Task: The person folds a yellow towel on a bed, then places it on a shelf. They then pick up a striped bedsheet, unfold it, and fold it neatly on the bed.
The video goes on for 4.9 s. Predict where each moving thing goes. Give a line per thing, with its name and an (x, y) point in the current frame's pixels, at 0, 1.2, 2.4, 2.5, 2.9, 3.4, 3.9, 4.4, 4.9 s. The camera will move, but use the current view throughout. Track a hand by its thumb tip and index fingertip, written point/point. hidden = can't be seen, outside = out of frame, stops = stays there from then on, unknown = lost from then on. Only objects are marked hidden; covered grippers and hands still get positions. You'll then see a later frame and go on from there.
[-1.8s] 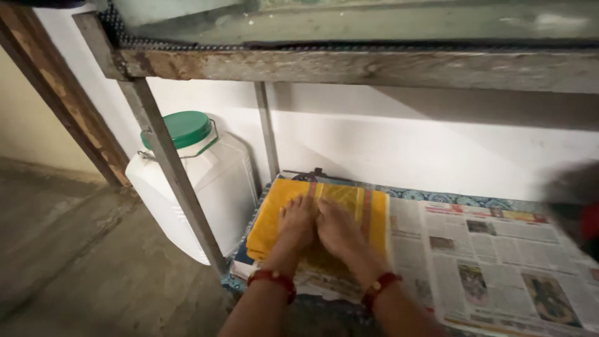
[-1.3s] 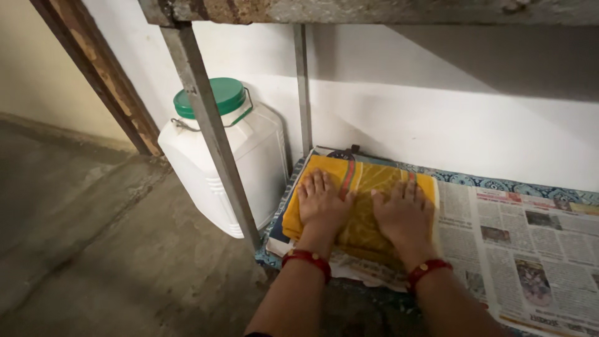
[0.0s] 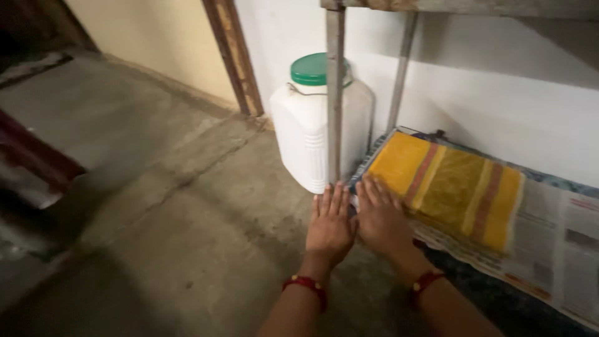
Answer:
left hand: (357, 219)/(345, 191) (193, 269)/(176, 250) unknown
right hand: (360, 209)/(361, 186) (208, 250)/(193, 230) unknown

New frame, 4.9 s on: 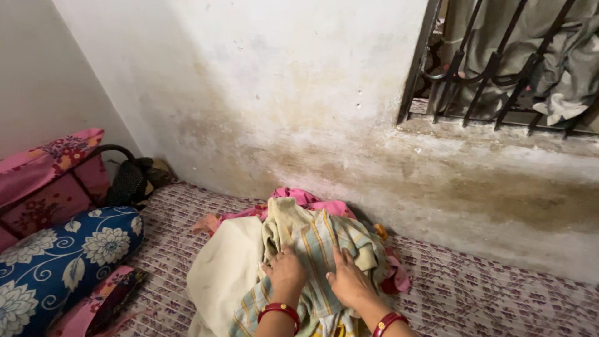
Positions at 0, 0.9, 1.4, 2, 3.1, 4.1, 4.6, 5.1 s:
green and yellow striped cloth: (314, 267) outside outside hidden hidden hidden outside hidden
left hand: (297, 265)/(285, 248) (483, 302)/(474, 248) outside unknown
right hand: (330, 275)/(338, 245) (550, 274)/(501, 256) unknown

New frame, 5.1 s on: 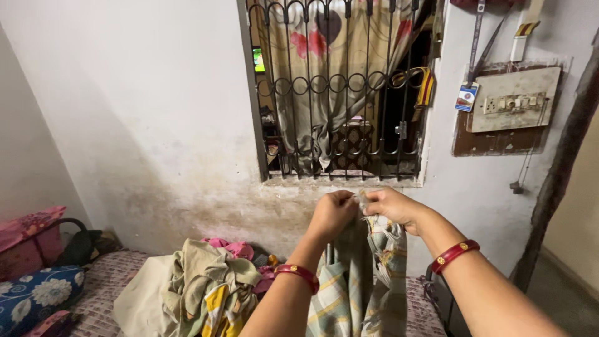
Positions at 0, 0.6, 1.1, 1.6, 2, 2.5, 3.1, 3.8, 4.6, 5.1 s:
green and yellow striped cloth: (360, 276) (367, 269) (357, 278) (340, 286) (338, 275) (354, 277) (338, 281) (349, 280) (345, 284) (347, 286)
left hand: (355, 202)/(355, 201) (352, 219)/(349, 226) (341, 216)/(338, 212) (338, 213)/(337, 214) (323, 226)/(317, 227) (275, 265)/(270, 268) (350, 226)/(347, 222) (345, 211)/(349, 220) (343, 216)/(342, 221) (343, 224)/(347, 227)
right hand: (365, 212)/(355, 208) (394, 182)/(384, 181) (373, 210)/(366, 191) (343, 215)/(338, 208) (378, 196)/(372, 192) (402, 207)/(400, 202) (373, 216)/(367, 206) (349, 209)/(348, 189) (356, 207)/(358, 190) (355, 212)/(353, 206)

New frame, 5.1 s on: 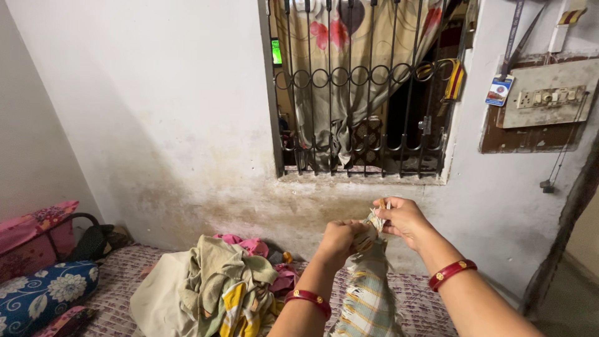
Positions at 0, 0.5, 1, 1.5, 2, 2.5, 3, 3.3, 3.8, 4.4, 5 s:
green and yellow striped cloth: (367, 288) (363, 290) (363, 291) (362, 293) (359, 292) (360, 292) (365, 294) (371, 298) (378, 295) (374, 297) (365, 302)
left hand: (362, 224)/(367, 227) (358, 225)/(362, 227) (360, 226)/(366, 225) (360, 229)/(362, 227) (357, 235)/(361, 233) (352, 233)/(359, 236) (363, 247)/(372, 237) (372, 241)/(377, 234) (381, 228)/(385, 236) (378, 236)/(377, 234) (375, 227)/(375, 231)
right hand: (375, 211)/(373, 204) (377, 217)/(369, 208) (373, 218)/(368, 208) (366, 221)/(367, 208) (374, 228)/(369, 211) (368, 234)/(363, 211) (373, 234)/(367, 210) (382, 228)/(374, 211) (388, 220)/(383, 209) (382, 222)/(376, 218) (373, 222)/(375, 215)

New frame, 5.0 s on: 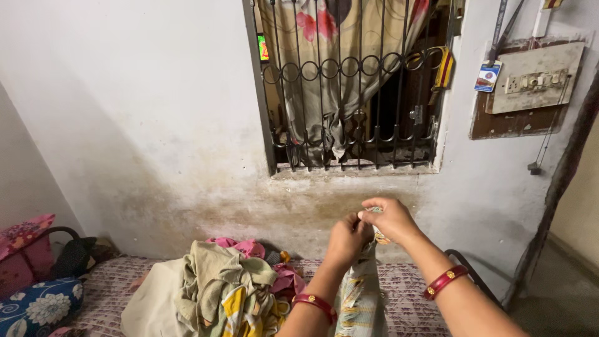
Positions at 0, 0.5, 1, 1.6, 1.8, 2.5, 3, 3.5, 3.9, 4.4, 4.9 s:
green and yellow striped cloth: (360, 295) (370, 287) (401, 271) (453, 247) (470, 259) (409, 296) (369, 284) (393, 286) (385, 287) (354, 280) (363, 271)
left hand: (366, 220)/(366, 224) (371, 214)/(376, 218) (408, 204)/(405, 203) (344, 244)/(344, 241) (327, 249)/(323, 247) (344, 218)/(344, 225) (371, 222)/(362, 219) (354, 217)/(354, 215) (355, 208)/(355, 215) (356, 198)/(364, 198) (369, 195)/(371, 181)
right hand: (363, 214)/(365, 207) (376, 206)/(377, 204) (436, 159)/(439, 157) (562, 93)/(563, 95) (572, 111)/(570, 112) (475, 195)/(463, 182) (386, 222)/(385, 221) (394, 214)/(395, 211) (392, 224)/(393, 223) (370, 215)/(365, 200) (371, 182)/(370, 177)

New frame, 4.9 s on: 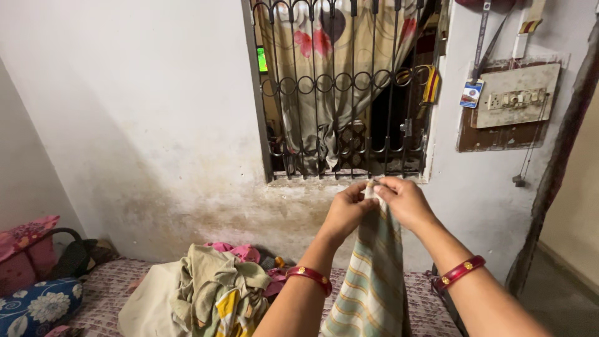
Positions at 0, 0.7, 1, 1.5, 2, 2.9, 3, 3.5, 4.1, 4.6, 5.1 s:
green and yellow striped cloth: (370, 271) (403, 274) (388, 272) (391, 255) (414, 248) (408, 265) (408, 267) (400, 264) (404, 265) (382, 273) (389, 264)
left hand: (374, 200)/(376, 187) (393, 210)/(392, 216) (388, 186)/(394, 193) (360, 212)/(360, 213) (341, 230)/(342, 239) (337, 202)/(334, 202) (336, 207)/(333, 203) (335, 203)/(335, 193) (332, 198)/(334, 204) (330, 195)/(333, 201) (317, 192)/(313, 191)
right hand: (376, 188)/(374, 183) (416, 189)/(412, 183) (396, 189)/(391, 196) (430, 162)/(432, 164) (443, 155)/(440, 161) (464, 189)/(464, 192) (460, 199)/(461, 202) (464, 200)/(467, 200) (459, 202)/(460, 201) (450, 205)/(451, 206) (457, 188)/(461, 184)

